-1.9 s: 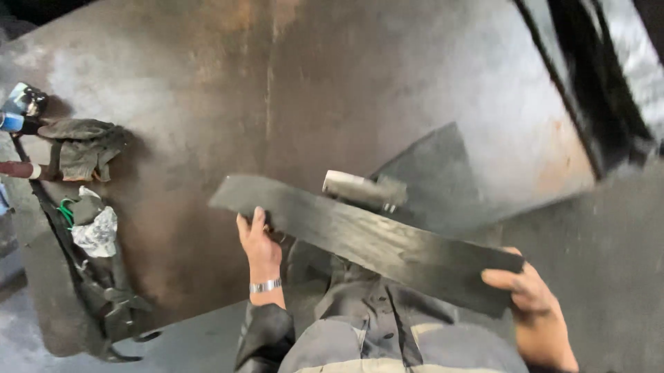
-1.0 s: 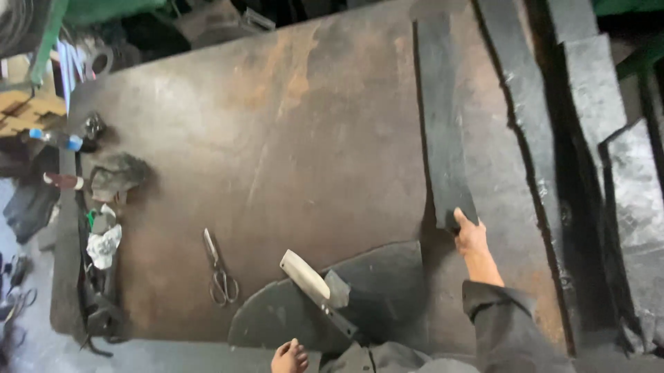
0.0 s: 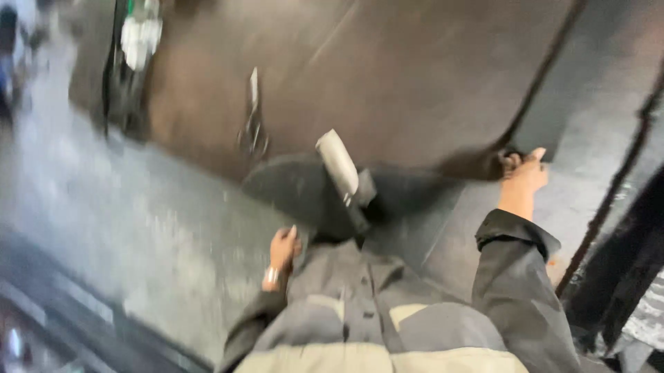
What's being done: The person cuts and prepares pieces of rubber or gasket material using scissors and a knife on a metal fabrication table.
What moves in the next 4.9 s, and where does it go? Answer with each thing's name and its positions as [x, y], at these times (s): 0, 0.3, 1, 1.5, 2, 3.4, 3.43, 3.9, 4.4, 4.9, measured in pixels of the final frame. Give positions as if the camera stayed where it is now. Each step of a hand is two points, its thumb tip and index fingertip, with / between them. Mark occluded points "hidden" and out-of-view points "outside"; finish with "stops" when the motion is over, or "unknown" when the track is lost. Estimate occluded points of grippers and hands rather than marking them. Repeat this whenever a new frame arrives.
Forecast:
long dark rubber strip: [560, 73] [504, 138] stops
curved dark rubber sheet: [353, 202] [352, 205] [347, 203] [334, 217] [332, 216] [336, 219] [335, 219] [335, 221] [342, 225] [341, 219]
left hand: [294, 228]/[296, 231] [286, 214]/[286, 224] [276, 193]/[281, 197] [262, 216]/[264, 218] [264, 209]/[277, 208] [269, 211]/[279, 208] [268, 212]/[279, 209] [265, 215]/[275, 210] [264, 211]/[277, 207] [265, 208]/[276, 203]
right hand: [541, 149]/[529, 154] [452, 225]/[462, 227] [405, 248]/[422, 249] [390, 267]/[399, 263] [394, 265]/[413, 274] [399, 270]/[401, 262] [399, 270]/[401, 262] [398, 271]/[406, 265] [389, 272]/[405, 264] [394, 269]/[400, 261]

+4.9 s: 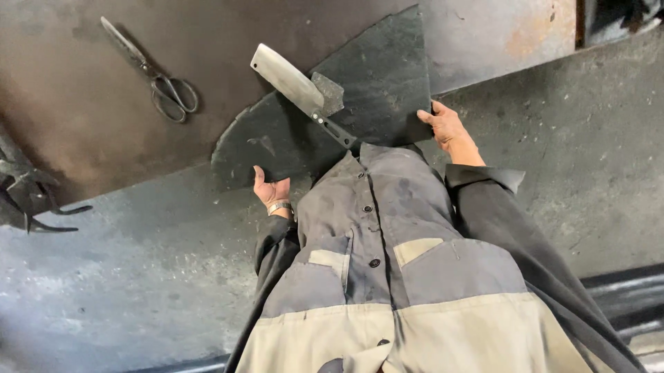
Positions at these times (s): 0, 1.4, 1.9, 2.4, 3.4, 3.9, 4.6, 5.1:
curved dark rubber sheet: [332, 114] [306, 117] [305, 124] [327, 116] [336, 116] [322, 113] [283, 152] [260, 176]
cleaver with black handle: [301, 91] [301, 91] [290, 88] [299, 77] [395, 77] [385, 67] [243, 163] [199, 180]
left hand: [255, 167]/[261, 155] [239, 196]/[244, 180] [256, 168]/[265, 155] [255, 200]/[269, 188] [265, 168]/[276, 174] [255, 171]/[272, 172] [227, 178]/[236, 162] [215, 185]/[227, 169]
right hand: [419, 111]/[418, 102] [424, 91]/[436, 83] [312, 146]/[300, 96] [333, 109]/[328, 63] [418, 111]/[411, 100] [415, 104]/[403, 87] [262, 196]/[239, 183] [204, 204]/[189, 200]

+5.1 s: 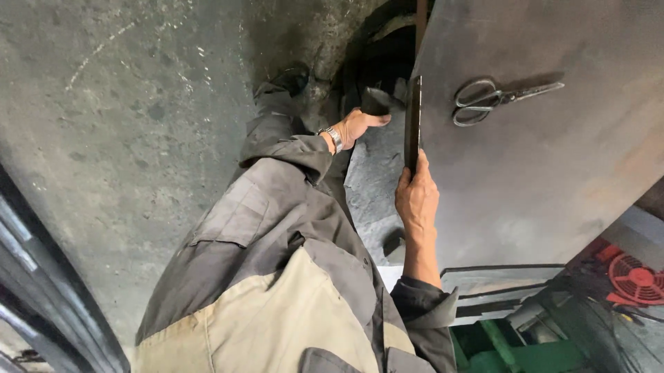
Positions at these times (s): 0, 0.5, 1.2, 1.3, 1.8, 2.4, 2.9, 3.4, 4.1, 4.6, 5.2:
curved dark rubber sheet: [376, 181] [378, 167] [379, 170] [379, 169] [375, 179] [379, 174] [371, 171] [376, 188] stops
cleaver with black handle: [414, 130] [412, 113] [406, 87] [404, 98] [400, 109] [396, 137] [388, 125] [391, 172] [387, 178] [381, 201] [380, 172]
left hand: [389, 119]/[388, 120] [389, 112]/[386, 118] [376, 94]/[383, 106] [376, 93]/[378, 110] [367, 97]/[370, 115] [359, 102]/[352, 118] [350, 103]/[367, 119] [369, 132]/[367, 140] [359, 132]/[361, 144] [348, 133]/[342, 145] [364, 169]/[354, 183]
right hand: [408, 168]/[419, 148] [406, 155]/[415, 159] [404, 128]/[413, 131] [404, 149]/[412, 146] [400, 155]/[405, 158] [395, 182]/[401, 181] [388, 166]/[394, 167] [384, 213]/[392, 214] [384, 217]/[389, 217] [378, 235]/[384, 237] [377, 208]/[382, 209]

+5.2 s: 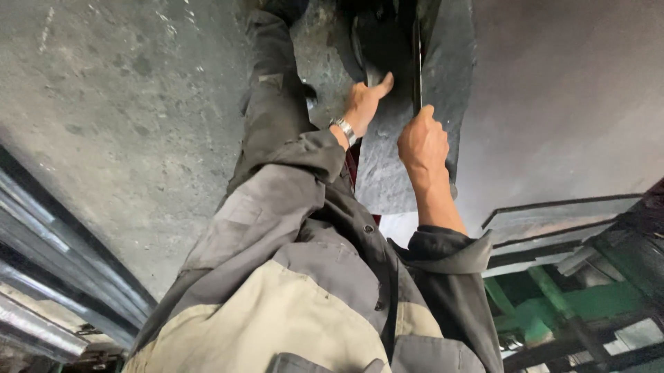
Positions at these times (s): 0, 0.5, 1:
curved dark rubber sheet: [410, 109] [405, 111] [406, 123]
cleaver with black handle: [417, 70] [409, 80] [411, 127]
left hand: [393, 77]/[380, 103] [378, 77]/[376, 97] [373, 86]/[374, 98]
right hand: [415, 125]/[422, 126] [414, 132]/[419, 128] [412, 172]/[418, 170]

